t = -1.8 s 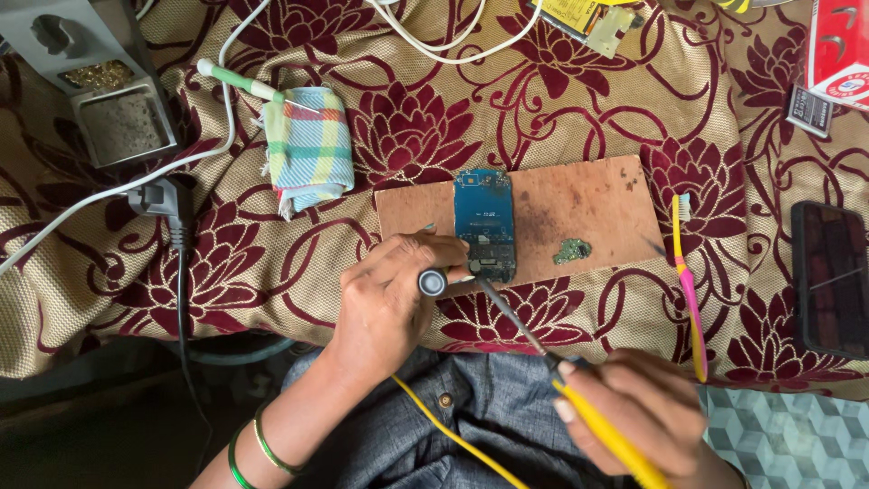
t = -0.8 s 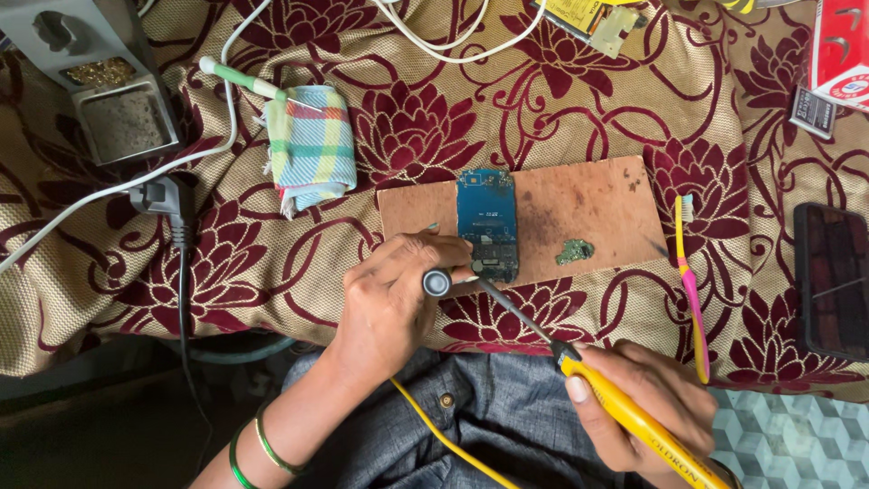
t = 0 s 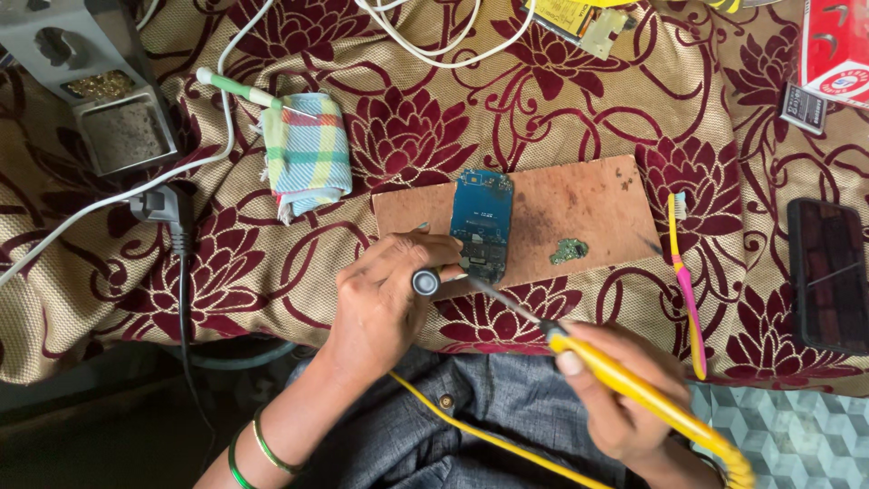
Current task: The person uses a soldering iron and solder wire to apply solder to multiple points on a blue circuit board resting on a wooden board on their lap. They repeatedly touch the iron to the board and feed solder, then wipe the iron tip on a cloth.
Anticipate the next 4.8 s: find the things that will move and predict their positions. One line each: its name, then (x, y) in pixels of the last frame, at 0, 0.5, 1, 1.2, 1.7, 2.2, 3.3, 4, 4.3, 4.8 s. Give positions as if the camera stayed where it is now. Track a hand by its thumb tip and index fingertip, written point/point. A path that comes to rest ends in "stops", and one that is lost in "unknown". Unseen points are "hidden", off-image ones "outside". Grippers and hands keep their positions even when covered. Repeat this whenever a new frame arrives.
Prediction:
yellow soldering iron: (604, 367) (611, 382) (606, 380) (610, 380) (631, 376) (620, 376) (642, 367) (643, 365) (717, 379) (715, 362)
right hand: (576, 352)/(581, 325) (592, 361)/(597, 335) (581, 359)/(590, 333) (590, 359)/(597, 334) (610, 354)/(614, 330) (597, 357)/(606, 333) (619, 344)/(625, 322) (612, 338)/(619, 314) (674, 346)/(682, 329) (676, 326)/(692, 310)

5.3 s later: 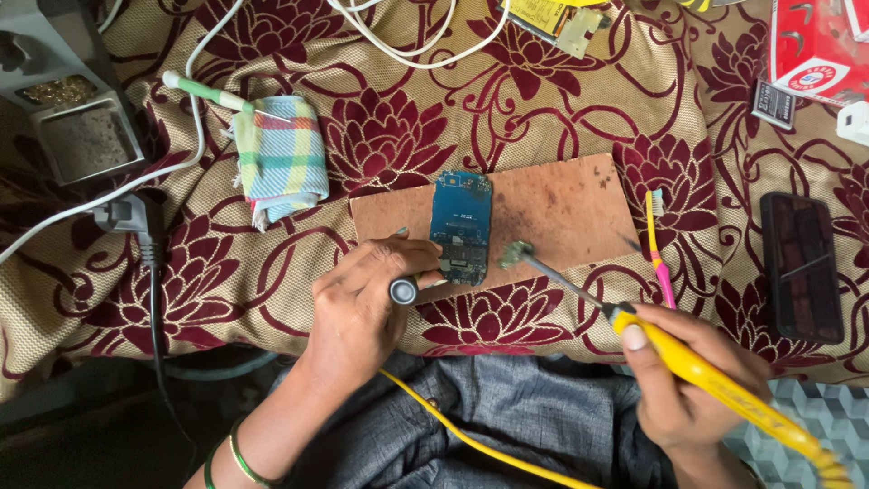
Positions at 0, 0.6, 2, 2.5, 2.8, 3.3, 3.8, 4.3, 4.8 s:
yellow soldering iron: (672, 350) (672, 346) (663, 343) (661, 349) (648, 348) (639, 348) (635, 338) (653, 349) (660, 341)
small tool with round gray cap: (403, 291) (401, 289) (407, 308) (437, 313) (442, 315) (446, 328) stops
left hand: (412, 281)/(425, 262) (411, 280)/(425, 258) (450, 274)/(452, 269) (465, 297)/(477, 281) (468, 301)/(479, 289) (479, 307)/(480, 291) (481, 309)/(485, 288) (474, 311)/(483, 290) (465, 313)/(481, 289)
right hand: (636, 323)/(646, 304) (637, 321)/(647, 297) (632, 315)/(640, 294) (630, 317)/(637, 296) (616, 320)/(625, 295) (610, 319)/(618, 297) (588, 326)/(613, 292) (621, 314)/(634, 293) (625, 308)/(638, 288)

